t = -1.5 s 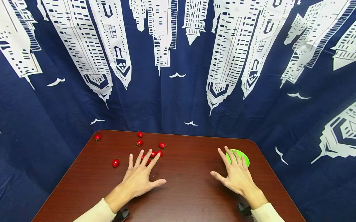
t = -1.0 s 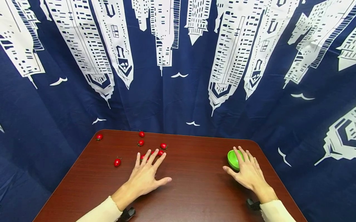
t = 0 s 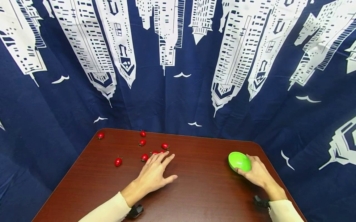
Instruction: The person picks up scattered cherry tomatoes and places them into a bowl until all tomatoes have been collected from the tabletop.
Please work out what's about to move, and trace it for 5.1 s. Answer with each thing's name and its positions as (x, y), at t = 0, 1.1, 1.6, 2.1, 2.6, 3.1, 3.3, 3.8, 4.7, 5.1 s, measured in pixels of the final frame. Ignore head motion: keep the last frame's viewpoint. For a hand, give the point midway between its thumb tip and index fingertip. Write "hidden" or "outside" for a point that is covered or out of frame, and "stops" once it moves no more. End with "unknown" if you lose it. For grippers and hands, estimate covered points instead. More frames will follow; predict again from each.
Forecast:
green plastic bowl: (240, 162) (228, 165) (221, 167) (211, 169) (206, 170) (198, 170) (195, 170) (187, 171) (184, 172) (184, 172)
left hand: (179, 165) (196, 168) (206, 173) (206, 176) (200, 178) (192, 179) (188, 180) (181, 182) (177, 182) (169, 173)
right hand: (245, 161) (232, 166) (224, 167) (215, 170) (210, 171) (202, 171) (199, 172) (191, 173) (188, 172) (188, 173)

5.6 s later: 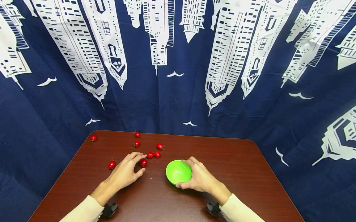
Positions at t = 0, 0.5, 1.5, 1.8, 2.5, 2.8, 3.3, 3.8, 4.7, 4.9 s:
red cherry tomato: (140, 159) (140, 160) (137, 160) (141, 158) (153, 157) (160, 158) (170, 159) (176, 160) (175, 179) (175, 179)
left hand: (149, 162) (145, 161) (143, 160) (147, 159) (160, 157) (166, 158) (176, 159) (183, 161) (183, 162) (180, 161)

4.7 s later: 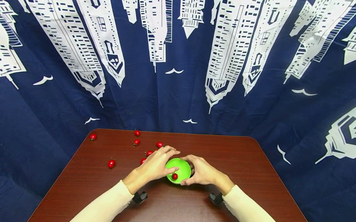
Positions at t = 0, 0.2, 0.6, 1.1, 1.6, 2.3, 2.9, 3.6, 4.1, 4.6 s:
left hand: (183, 161) (180, 160) (171, 158) (161, 160) (155, 161) (151, 163) stops

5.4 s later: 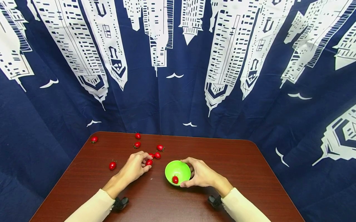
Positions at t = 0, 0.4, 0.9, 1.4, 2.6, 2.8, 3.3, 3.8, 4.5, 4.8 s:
red cherry tomato: (149, 163) (154, 162) (161, 160) (167, 161) (180, 172) stops
left hand: (155, 163) (160, 162) (167, 161) (174, 161) (179, 163) (178, 162) (172, 161) (163, 161) (148, 161) (141, 162)

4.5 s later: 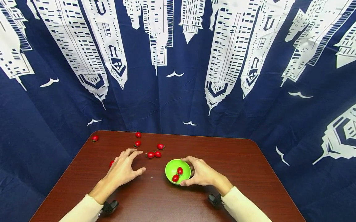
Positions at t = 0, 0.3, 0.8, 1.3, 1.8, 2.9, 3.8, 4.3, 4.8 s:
red cherry tomato: (112, 163) (112, 163) (112, 163) (112, 163) (114, 164) (121, 162) (136, 160) (148, 160) (159, 163)
left hand: (148, 160) (142, 160) (131, 161) (125, 162) (122, 165) (129, 162) (143, 161) (154, 162) (166, 164)

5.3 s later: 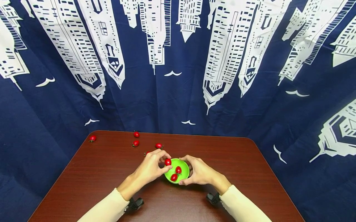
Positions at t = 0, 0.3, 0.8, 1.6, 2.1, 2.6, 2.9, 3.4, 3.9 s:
red cherry tomato: (168, 162) (170, 163) (172, 174) stops
left hand: (175, 164) (177, 164) (178, 162) (166, 156) (152, 150) (135, 143) (125, 140) (111, 139) (108, 138)

